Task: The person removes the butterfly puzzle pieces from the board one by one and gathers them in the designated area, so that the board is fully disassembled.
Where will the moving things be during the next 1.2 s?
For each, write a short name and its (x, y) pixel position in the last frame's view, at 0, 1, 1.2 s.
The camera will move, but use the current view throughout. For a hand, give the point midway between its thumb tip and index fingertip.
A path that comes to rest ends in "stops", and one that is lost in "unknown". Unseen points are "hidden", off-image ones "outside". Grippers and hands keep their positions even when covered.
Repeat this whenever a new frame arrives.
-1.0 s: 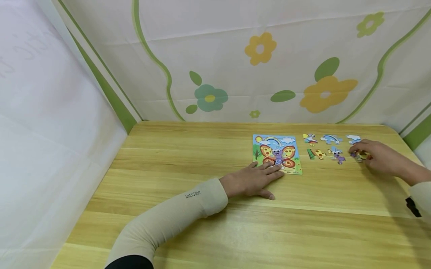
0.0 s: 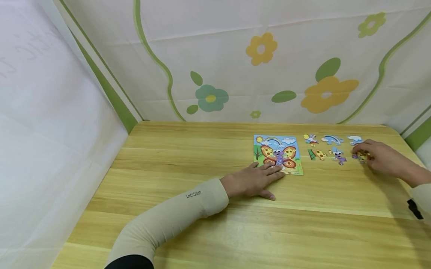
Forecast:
right hand: (364, 157) (346, 150) unknown

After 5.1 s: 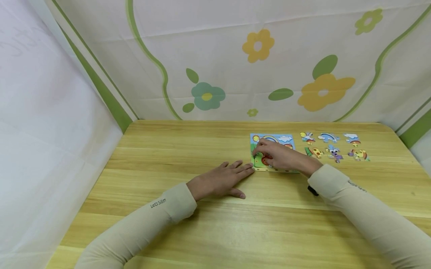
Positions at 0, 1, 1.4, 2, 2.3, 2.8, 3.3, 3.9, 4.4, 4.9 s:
green grass corner puzzle piece: (261, 161) (268, 157) (286, 155) (311, 162) (316, 165) (318, 167) stops
right hand: (259, 159) (266, 153) (282, 152) (309, 159) (313, 163) (316, 165) stops

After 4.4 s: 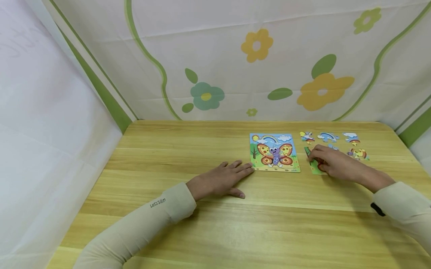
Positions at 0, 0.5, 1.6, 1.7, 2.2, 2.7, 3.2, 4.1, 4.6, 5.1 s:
right hand: (315, 165) (315, 166) (296, 159) (294, 158) (280, 161) (274, 162) stops

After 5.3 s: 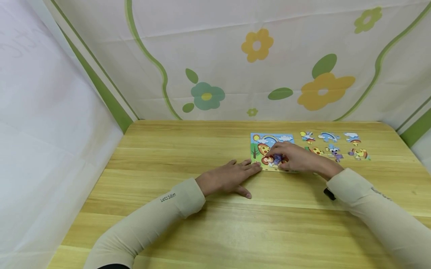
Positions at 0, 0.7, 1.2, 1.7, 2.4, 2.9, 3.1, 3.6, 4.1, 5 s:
purple butterfly body puzzle piece: (276, 159) (277, 159) (277, 158) (278, 157) (290, 155) (305, 158) (312, 159) (326, 162) (339, 165) (340, 167)
right hand: (273, 163) (273, 162) (274, 161) (275, 159) (288, 158) (304, 160) (312, 162) (324, 164) (337, 167) (338, 169)

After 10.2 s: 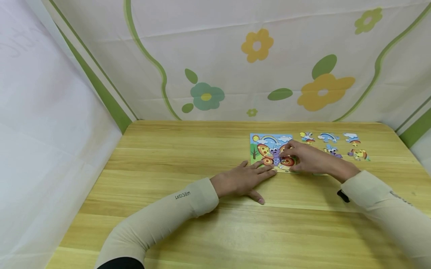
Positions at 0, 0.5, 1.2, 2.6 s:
orange wing corner puzzle piece: (289, 161) (291, 159) (324, 157) (369, 171)
right hand: (285, 164) (289, 163) (321, 159) (366, 173)

